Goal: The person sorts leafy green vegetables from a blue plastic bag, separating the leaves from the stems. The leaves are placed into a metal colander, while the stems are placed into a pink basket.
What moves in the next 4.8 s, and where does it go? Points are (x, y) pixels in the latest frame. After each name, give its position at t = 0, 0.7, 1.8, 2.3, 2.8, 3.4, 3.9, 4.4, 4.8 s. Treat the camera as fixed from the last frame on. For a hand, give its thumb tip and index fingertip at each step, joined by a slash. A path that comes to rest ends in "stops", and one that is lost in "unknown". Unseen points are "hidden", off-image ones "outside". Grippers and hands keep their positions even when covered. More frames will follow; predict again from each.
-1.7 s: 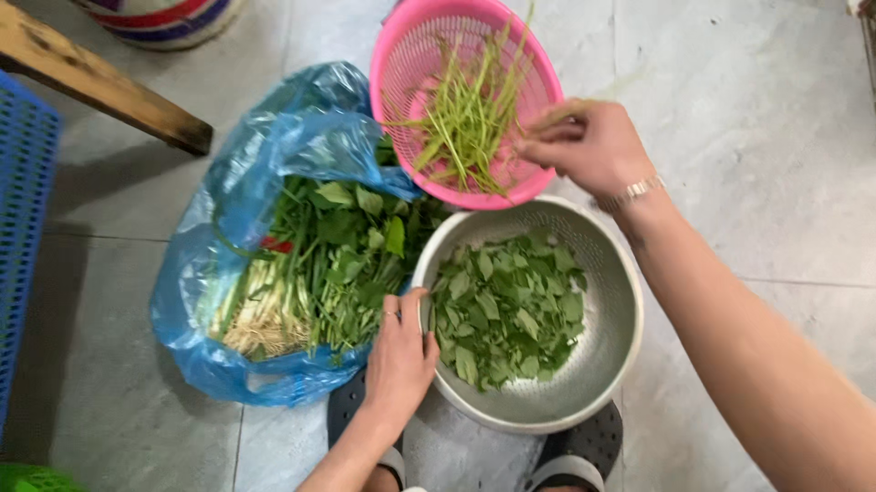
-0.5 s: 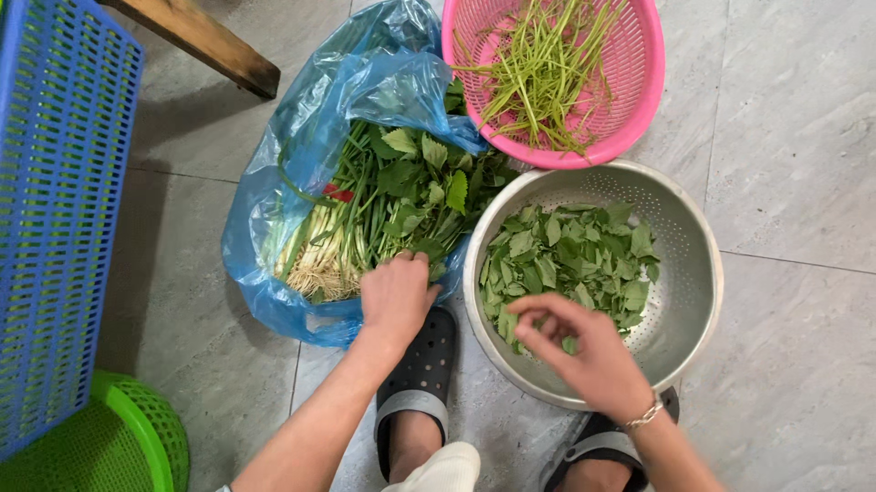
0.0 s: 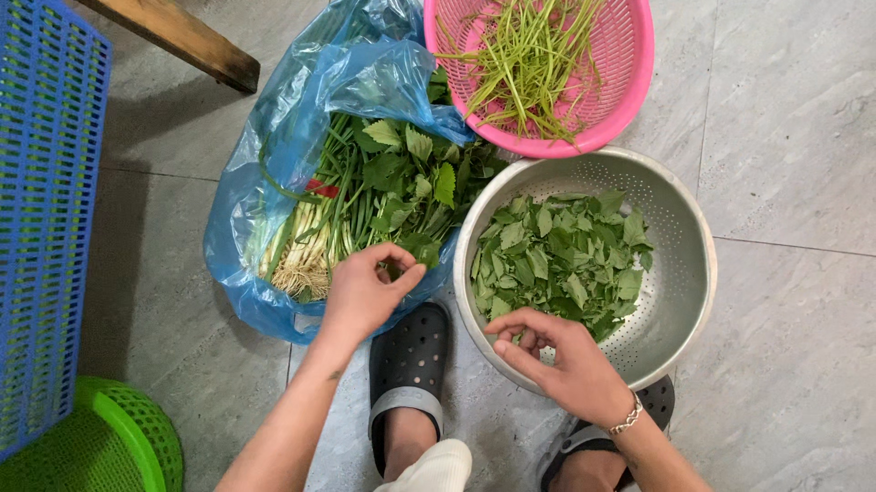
small leafy herb sprig: (393, 269) (531, 303) (536, 301) (505, 304) (522, 297) (537, 295) stops
left hand: (422, 269)/(413, 273) (523, 309)/(528, 292) (525, 306)/(524, 302) (512, 292)/(522, 290) (513, 274)/(521, 273) (523, 274)/(538, 270) (524, 281)/(530, 272) (527, 285)/(537, 275) (528, 294)/(532, 289)
right hand: (495, 348)/(487, 338) (540, 307)/(536, 298) (555, 311)/(552, 296) (556, 304)/(561, 283) (522, 316)/(539, 285) (533, 312)/(539, 301) (558, 300)/(552, 292) (549, 310)/(541, 303) (549, 308)/(545, 303)

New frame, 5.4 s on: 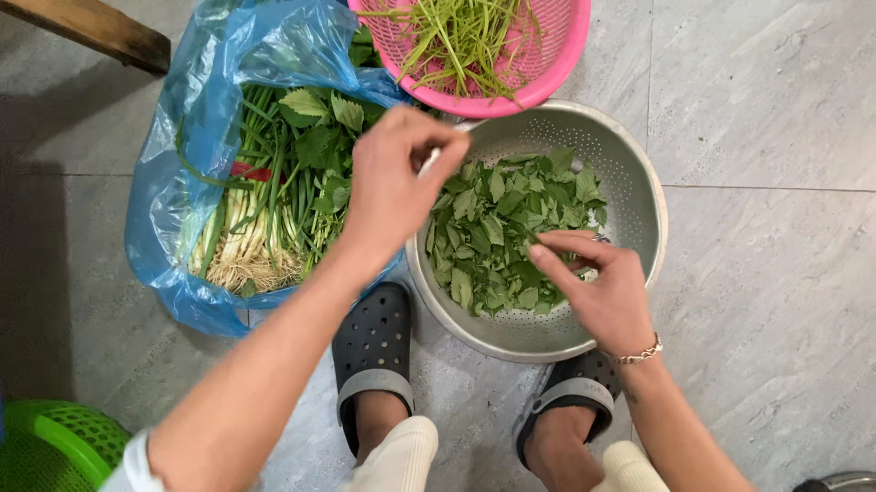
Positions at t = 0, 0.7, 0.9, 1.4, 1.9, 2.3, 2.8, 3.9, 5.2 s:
long-stemmed leafy herb sprig: hidden hidden hidden hidden hidden hidden (336, 291) (612, 258) (601, 246)
left hand: (462, 142)/(463, 145) (396, 110)/(416, 115) (372, 211)/(371, 212) (327, 280)/(326, 275) (338, 297)/(328, 293) (349, 276)/(344, 288) (346, 303)/(335, 314) (539, 284)/(537, 276) (516, 289)/(524, 246)
right hand: (531, 250)/(534, 241) (549, 236)/(544, 254) (538, 245)/(525, 260) (500, 274)/(497, 289) (496, 281)/(490, 292) (491, 285)/(486, 297) (483, 296)/(476, 303) (561, 262)/(549, 269) (563, 262)/(543, 283)

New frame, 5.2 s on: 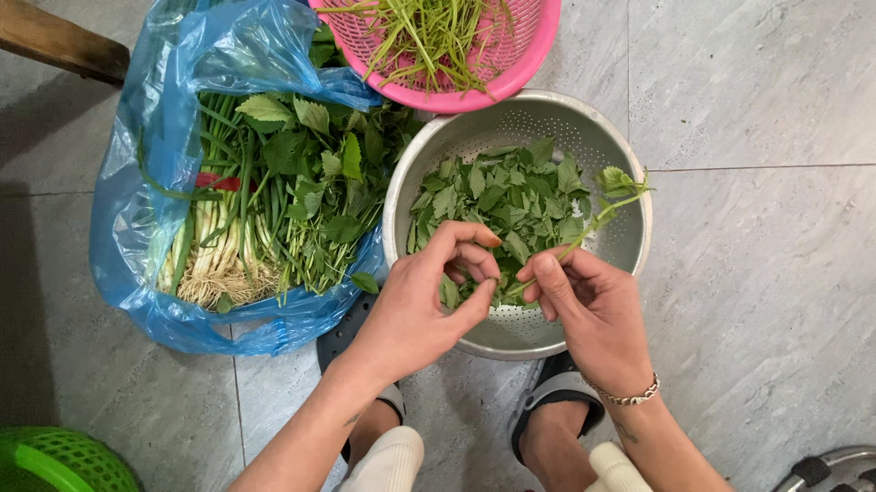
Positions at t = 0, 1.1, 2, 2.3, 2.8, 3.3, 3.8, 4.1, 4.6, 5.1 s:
long-stemmed leafy herb sprig: (578, 239) (576, 254) (598, 250) (583, 233) (506, 254) (497, 276) (497, 278) (498, 275) (499, 285) (502, 285)
left hand: (491, 289)/(496, 244) (514, 298)/(512, 273) (483, 277)/(487, 264) (481, 273)/(484, 261) (490, 280)/(475, 241) (488, 285)/(472, 247) (488, 290)/(475, 248) (475, 285)/(469, 254) (490, 288)/(473, 243) (482, 286)/(471, 236)
right hand: (539, 257)/(521, 280) (542, 250)/(521, 256) (552, 248)/(526, 256) (538, 259)/(516, 280) (490, 296)/(495, 327) (493, 293)/(484, 310) (491, 297)/(486, 310) (490, 297)/(489, 313) (492, 297)/(500, 315) (496, 297)/(502, 315)

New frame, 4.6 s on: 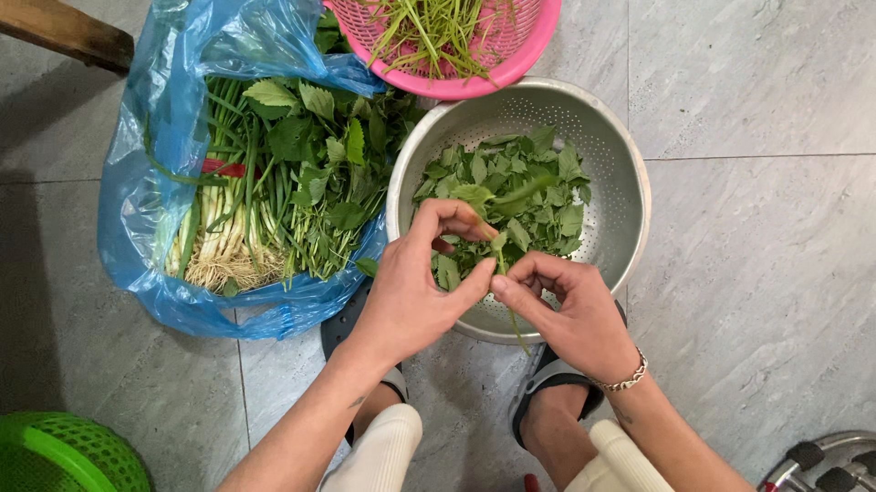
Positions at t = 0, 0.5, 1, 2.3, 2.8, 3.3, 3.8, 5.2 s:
long-stemmed leafy herb sprig: (502, 267) (505, 266) (501, 265) (502, 260) (529, 267) (526, 265) (522, 269) (539, 270)
left hand: (493, 268)/(477, 225) (485, 267)/(475, 218) (484, 262)/(464, 227) (498, 249)/(498, 246) (521, 282)/(519, 279) (506, 265)/(503, 234) (511, 273)/(509, 261) (485, 224)/(483, 236)
right hand: (494, 279)/(502, 296) (499, 279)/(505, 297) (498, 276)/(501, 295) (507, 288)/(497, 277) (533, 259)/(528, 252) (527, 274)/(530, 272) (519, 281)/(518, 279) (532, 270)/(533, 267)

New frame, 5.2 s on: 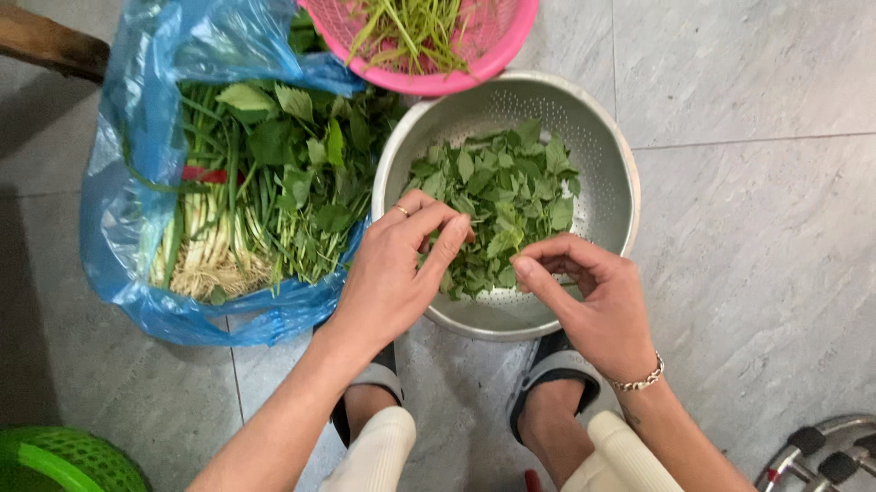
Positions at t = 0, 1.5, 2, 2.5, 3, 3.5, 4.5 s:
long-stemmed leafy herb sprig: (524, 268) (502, 252) (506, 261) (507, 266) (518, 264) (514, 267) (531, 276)
left hand: (465, 224)/(466, 235) (490, 266)/(494, 253) (500, 276)/(497, 262) (503, 280)/(501, 271) (490, 279)/(492, 249) (493, 270)/(495, 266) (502, 281)/(503, 269)

